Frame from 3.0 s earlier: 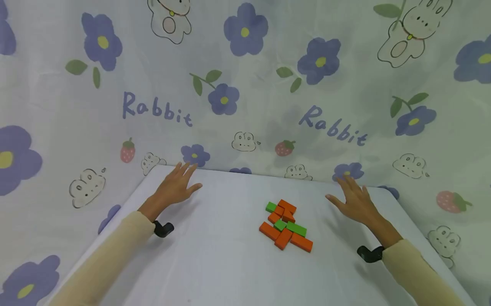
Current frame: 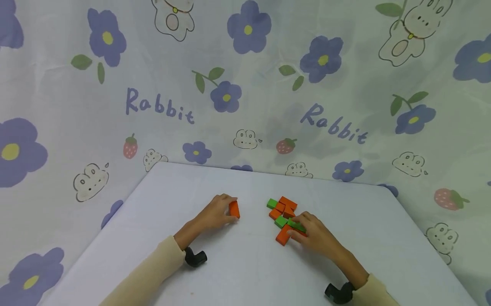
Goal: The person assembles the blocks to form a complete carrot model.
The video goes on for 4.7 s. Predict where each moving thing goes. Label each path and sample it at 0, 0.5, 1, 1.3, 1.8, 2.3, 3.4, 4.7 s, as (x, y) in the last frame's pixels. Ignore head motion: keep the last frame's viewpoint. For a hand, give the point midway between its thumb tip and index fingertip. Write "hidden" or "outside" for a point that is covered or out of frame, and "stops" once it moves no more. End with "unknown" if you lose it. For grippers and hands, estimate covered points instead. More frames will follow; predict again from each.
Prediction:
orange rectangular block: (284, 235) (284, 235) (285, 235) (285, 234) (287, 218) (256, 204) (239, 210) (240, 211)
right hand: (286, 230) (281, 239) (280, 239) (281, 240) (280, 221) (250, 207) (233, 212) (248, 205)

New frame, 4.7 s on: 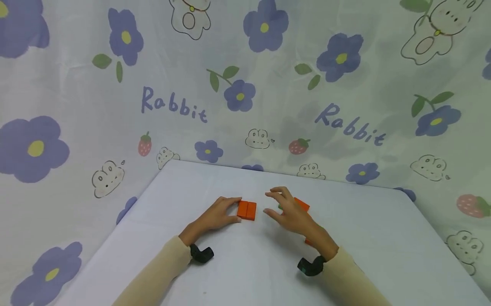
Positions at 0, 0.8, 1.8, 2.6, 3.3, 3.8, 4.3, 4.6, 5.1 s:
orange rectangular block: (309, 241) (316, 242) (314, 251) (304, 223) (276, 205) (261, 211) stops
right hand: (261, 206) (315, 252) (308, 256) (301, 228) (270, 209) (255, 213) stops

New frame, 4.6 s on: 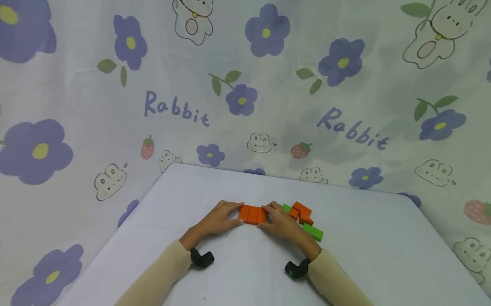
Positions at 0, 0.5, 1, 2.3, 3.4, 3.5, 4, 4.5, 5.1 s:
small orange square block: hidden hidden hidden (287, 221) (278, 214) (277, 214) (266, 218) (249, 224) (247, 226)
right hand: (255, 219) (255, 219) (257, 220) (287, 224) (276, 220) (274, 220) (260, 224) (244, 228) (243, 230)

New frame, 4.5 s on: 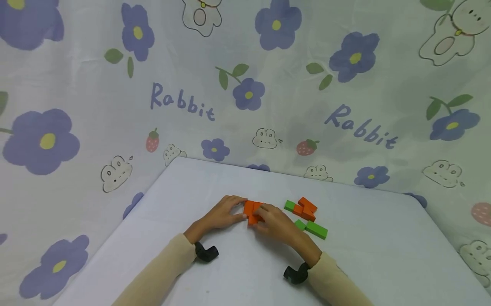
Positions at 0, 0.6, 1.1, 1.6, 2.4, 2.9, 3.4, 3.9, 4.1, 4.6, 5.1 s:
small orange square block: (298, 209) (298, 209) (298, 209) (298, 209) (298, 209) (298, 209) (297, 208) (297, 209) (297, 208) (291, 204) (271, 214)
right hand: (249, 223) (248, 225) (248, 225) (247, 225) (276, 216) (297, 218) (297, 214) (296, 214) (296, 213) (289, 209) (267, 219)

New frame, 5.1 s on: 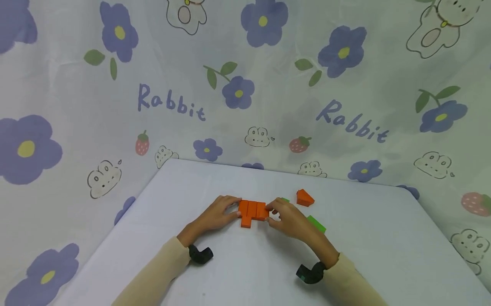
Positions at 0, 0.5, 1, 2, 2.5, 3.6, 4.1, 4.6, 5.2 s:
small orange square block: (265, 213) (256, 221) stops
orange rectangular block: (307, 196) (307, 196) (307, 196) (307, 196) (307, 196) (305, 195) (307, 195) (311, 194) (311, 186)
right hand: (262, 218) (253, 226) (253, 226) (252, 227) (255, 224) (307, 200) (309, 202) (314, 199) (315, 191)

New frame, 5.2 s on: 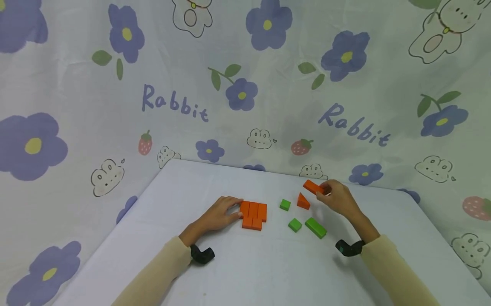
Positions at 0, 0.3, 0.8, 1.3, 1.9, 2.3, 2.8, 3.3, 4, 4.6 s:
orange rectangular block: (314, 188) (303, 190) (282, 203) (260, 220) (251, 231) stops
right hand: (316, 193) (306, 194) (284, 209) (263, 226) (253, 234) (252, 236) (252, 236) (252, 236) (251, 235) (300, 197)

